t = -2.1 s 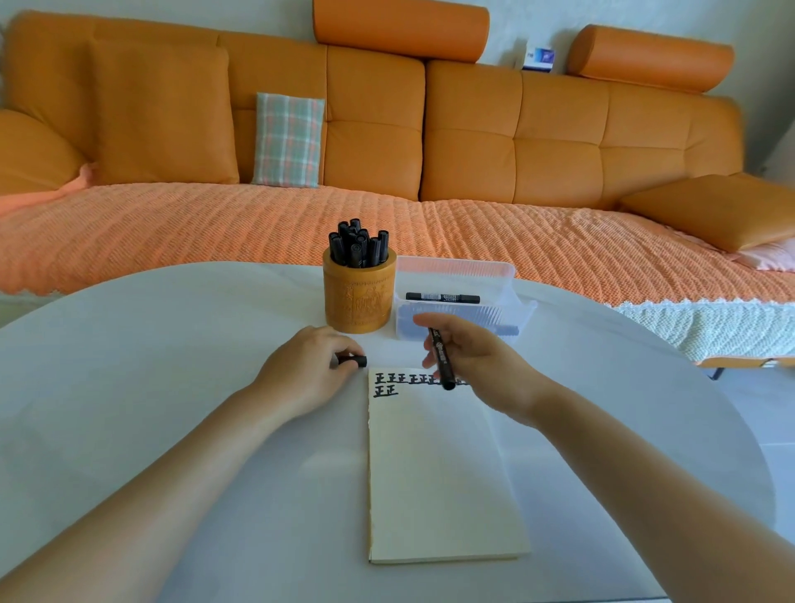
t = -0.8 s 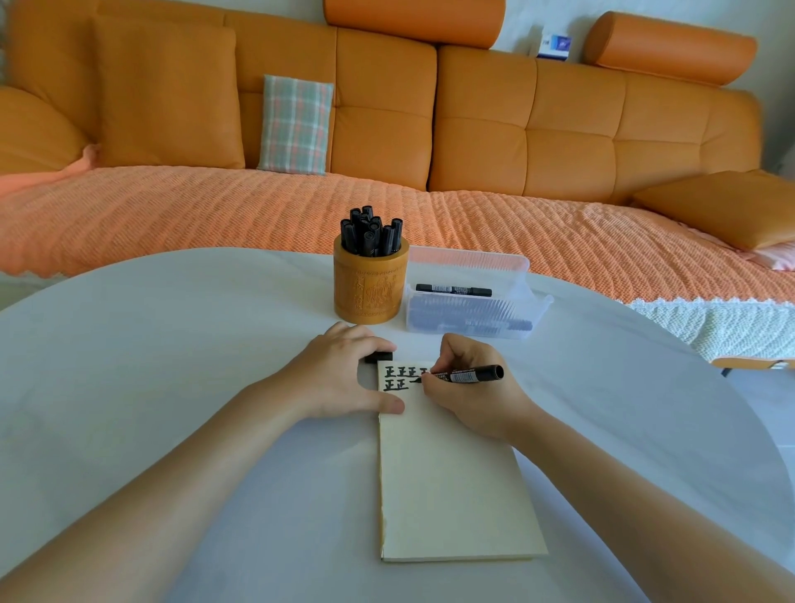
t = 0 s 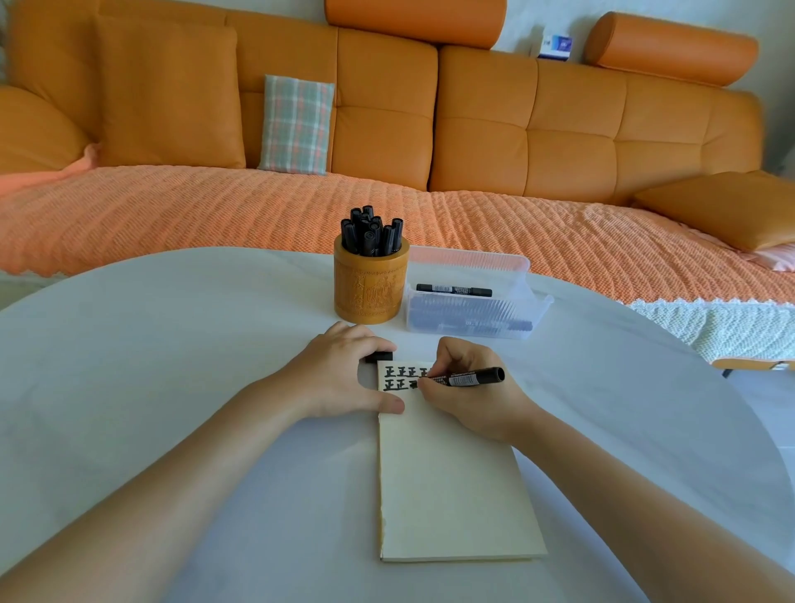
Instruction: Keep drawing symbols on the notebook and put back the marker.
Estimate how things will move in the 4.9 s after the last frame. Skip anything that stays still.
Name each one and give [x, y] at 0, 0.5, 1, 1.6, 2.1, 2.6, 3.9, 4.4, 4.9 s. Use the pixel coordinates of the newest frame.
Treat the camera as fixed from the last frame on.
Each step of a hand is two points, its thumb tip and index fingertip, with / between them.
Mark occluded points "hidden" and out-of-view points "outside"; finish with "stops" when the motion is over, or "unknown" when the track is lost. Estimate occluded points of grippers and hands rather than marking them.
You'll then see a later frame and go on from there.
black marker: [463, 378] [468, 377] [468, 348] [435, 341] [426, 348] [411, 346] [389, 229] [396, 237] [396, 237]
black marker cap: [379, 357] [379, 358] [360, 352] [377, 328] [387, 339] [378, 339] hidden hidden hidden
left hand: [407, 406]/[399, 344] [408, 406]/[399, 343] [368, 356]/[374, 338] [377, 330]/[385, 319] [394, 342]/[404, 334] [399, 342]/[414, 340] [395, 235]/[374, 179] [366, 240]/[354, 216] [408, 413]/[405, 347]
right hand: [421, 383]/[444, 384] [428, 384]/[449, 384] [465, 342]/[430, 309] [445, 345]/[429, 334] [427, 356]/[420, 336] [425, 348]/[424, 372] [391, 210]/[400, 246] [463, 277]/[449, 282] [445, 287]/[451, 302]

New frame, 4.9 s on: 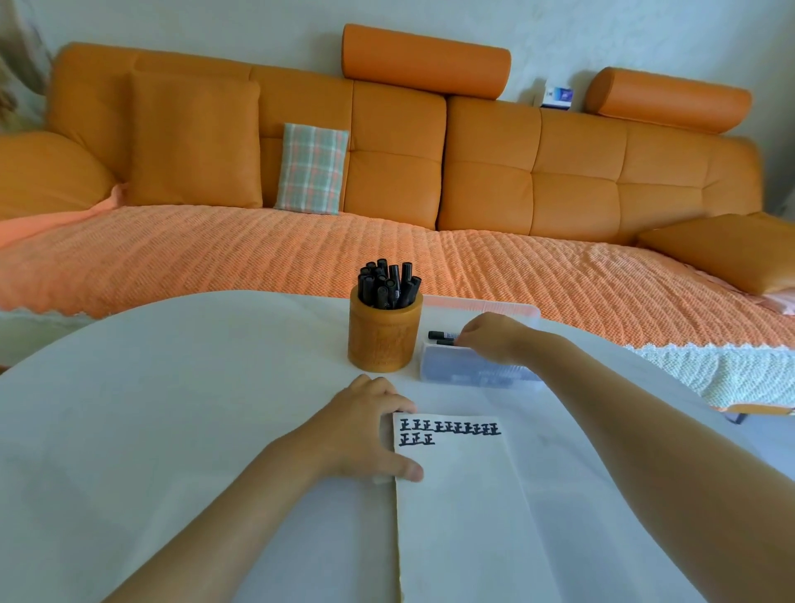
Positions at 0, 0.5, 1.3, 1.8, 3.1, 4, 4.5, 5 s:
black marker: [452, 338] [461, 315] [447, 386] [457, 374] [469, 419] [495, 424] [493, 430] [489, 434]
black marker cap: hidden hidden hidden hidden [412, 411] [379, 413] [382, 421] [383, 421]
left hand: [425, 473]/[420, 401] [426, 460]/[419, 398] [409, 385]/[420, 381] [425, 386]/[423, 371] [412, 414]/[408, 407] [402, 413]/[396, 397] [420, 452]/[410, 402] [421, 454]/[410, 403]
right hand: [459, 338]/[464, 352] [458, 314]/[467, 323] [461, 388]/[481, 346] [455, 381]/[447, 394] [476, 413]/[460, 396] [456, 431]/[463, 437] [452, 432]/[466, 439] [455, 435]/[471, 442]

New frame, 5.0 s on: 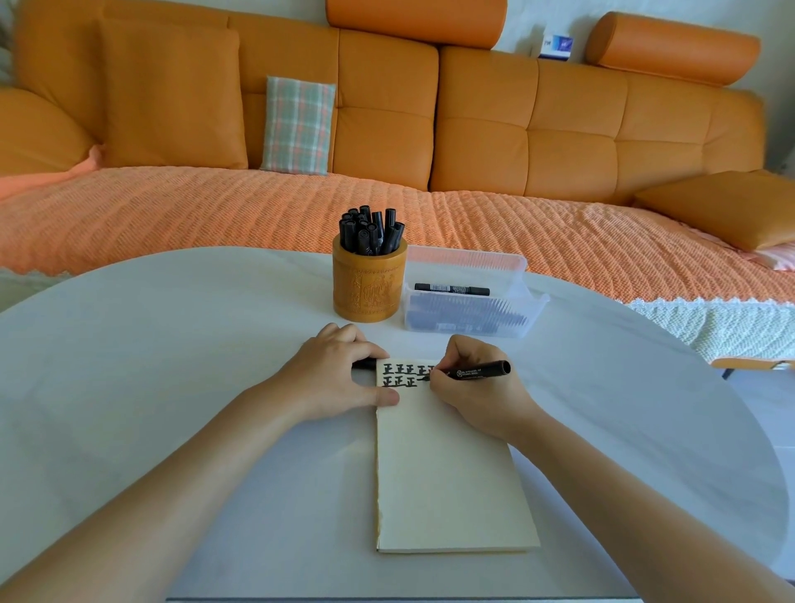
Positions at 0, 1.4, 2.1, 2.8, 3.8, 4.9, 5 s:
black marker: [470, 372] [472, 374] [443, 344] [432, 342] [412, 359] [397, 212] [393, 229]
black marker cap: [365, 363] [366, 364] [355, 357] [371, 328] [391, 350] hidden hidden
left hand: [402, 391]/[393, 347] [404, 391]/[393, 345] [358, 357]/[368, 342] [371, 328]/[384, 321] [400, 352]/[408, 353] [377, 227]/[359, 190] [371, 217]/[362, 182]
right hand: [436, 374]/[451, 379] [436, 382]/[454, 383] [461, 342]/[421, 314] [445, 341]/[426, 335] [426, 356]/[426, 384] [395, 223]/[392, 220] [395, 217]/[402, 244]

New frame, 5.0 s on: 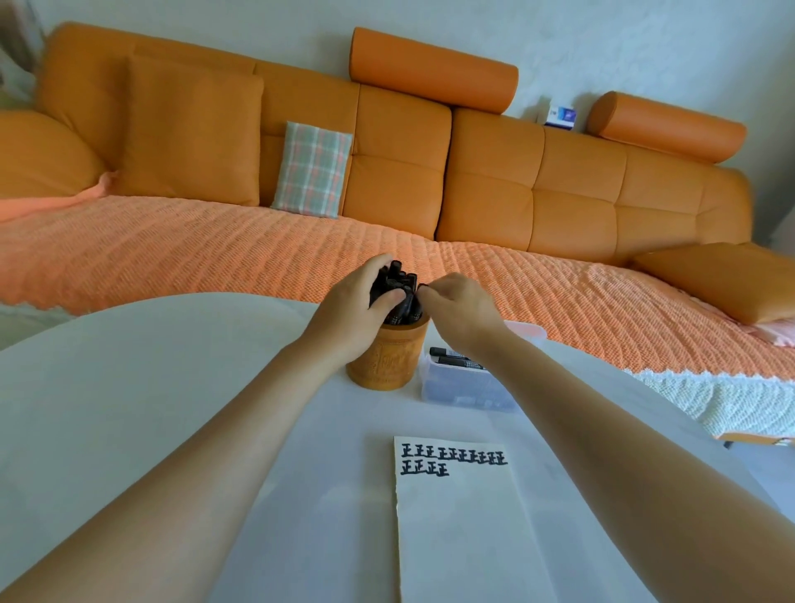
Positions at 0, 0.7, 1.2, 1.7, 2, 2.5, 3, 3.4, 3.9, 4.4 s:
black marker: hidden [455, 357] [458, 360] [488, 328] [451, 369] [454, 437] [487, 397] [462, 422] [475, 441] [497, 443]
black marker cap: hidden hidden hidden hidden hidden hidden [511, 356] [442, 416] [452, 434] [377, 424]
left hand: [400, 286]/[392, 249] [390, 330]/[389, 318] [434, 512]/[424, 423] [438, 505]/[427, 422] [431, 430]/[431, 397] [428, 425]/[436, 425] [459, 434]/[460, 425] [448, 419]/[457, 412] [445, 430]/[445, 428] [376, 420]/[387, 414]
right hand: [423, 287]/[428, 313] [476, 352]/[466, 361] [472, 359]/[474, 371] [482, 335]/[488, 341] [449, 376]/[427, 346] [458, 448]/[466, 433] [495, 372]/[480, 371] [454, 420]/[458, 436] [449, 446]/[447, 408] [502, 443]/[462, 407]

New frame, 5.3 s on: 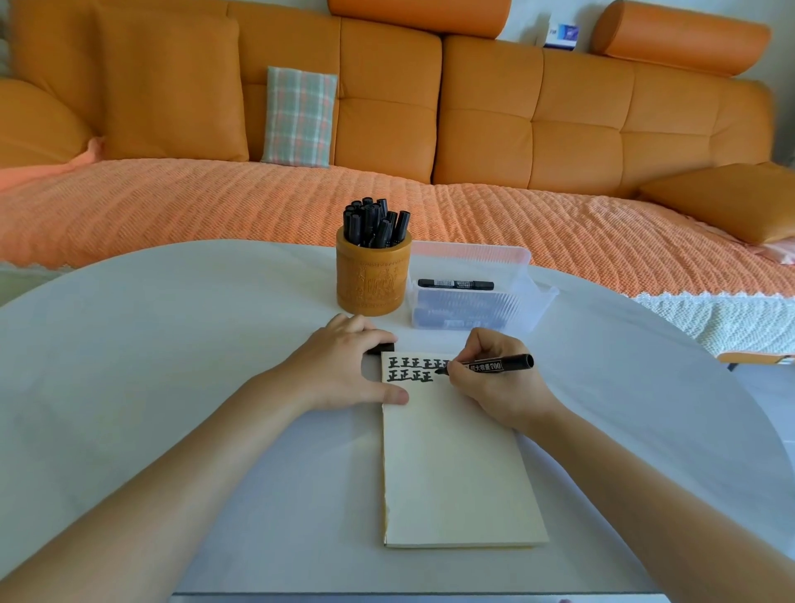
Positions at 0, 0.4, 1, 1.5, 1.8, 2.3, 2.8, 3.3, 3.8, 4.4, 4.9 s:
black marker: [489, 366] [484, 370] [488, 370] [490, 370] [492, 372] [485, 331] [438, 326] [428, 338] [419, 335] [459, 212] [402, 206]
black marker cap: [381, 348] [382, 348] [382, 349] [381, 349] [382, 349] [370, 347] [376, 313] [391, 328] [398, 331] [472, 175] [407, 183]
left hand: [409, 395]/[399, 332] [410, 396]/[399, 332] [411, 397]/[399, 332] [411, 397]/[398, 333] [410, 396]/[397, 330] [369, 347]/[387, 336] [377, 314]/[384, 307] [394, 329]/[406, 322] [401, 334]/[412, 328] [381, 233]/[351, 177] [386, 233]/[374, 182]
right hand: [450, 367]/[468, 371] [450, 372]/[472, 374] [453, 373]/[474, 375] [448, 375]/[468, 379] [454, 380]/[475, 377] [473, 333]/[444, 314] [448, 335]/[436, 312] [442, 343]/[425, 330] [430, 335]/[428, 360] [460, 209]/[457, 201] [398, 209]/[403, 206]

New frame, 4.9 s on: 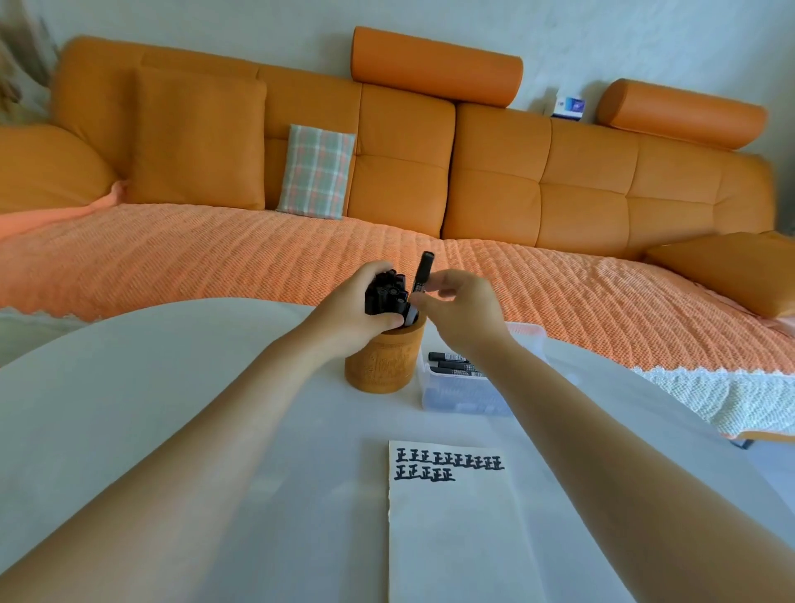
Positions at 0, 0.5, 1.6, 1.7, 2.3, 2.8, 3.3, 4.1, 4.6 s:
black marker: [419, 286] [406, 304] [414, 306] stops
black marker: hidden hidden [450, 360] [452, 360] [465, 354] [457, 455] [469, 458] [530, 464] [520, 474]
black marker cap: hidden hidden [436, 357] [437, 357] [449, 348] [439, 450] [426, 444] [394, 438] [393, 438]
left hand: [401, 313]/[391, 260] [400, 317]/[376, 260] [417, 514]/[416, 426] [417, 513]/[417, 427] [418, 486]/[416, 425] [444, 463]/[443, 445] [424, 449]/[422, 437] [416, 484]/[403, 416] [419, 491]/[403, 418]
right hand: [414, 290]/[419, 286] [412, 305]/[397, 274] [459, 362]/[461, 361] [463, 366]/[461, 369] [463, 352]/[456, 349] [459, 453]/[471, 475] [450, 457]/[443, 420] [498, 462]/[488, 449] [477, 469]/[499, 478]

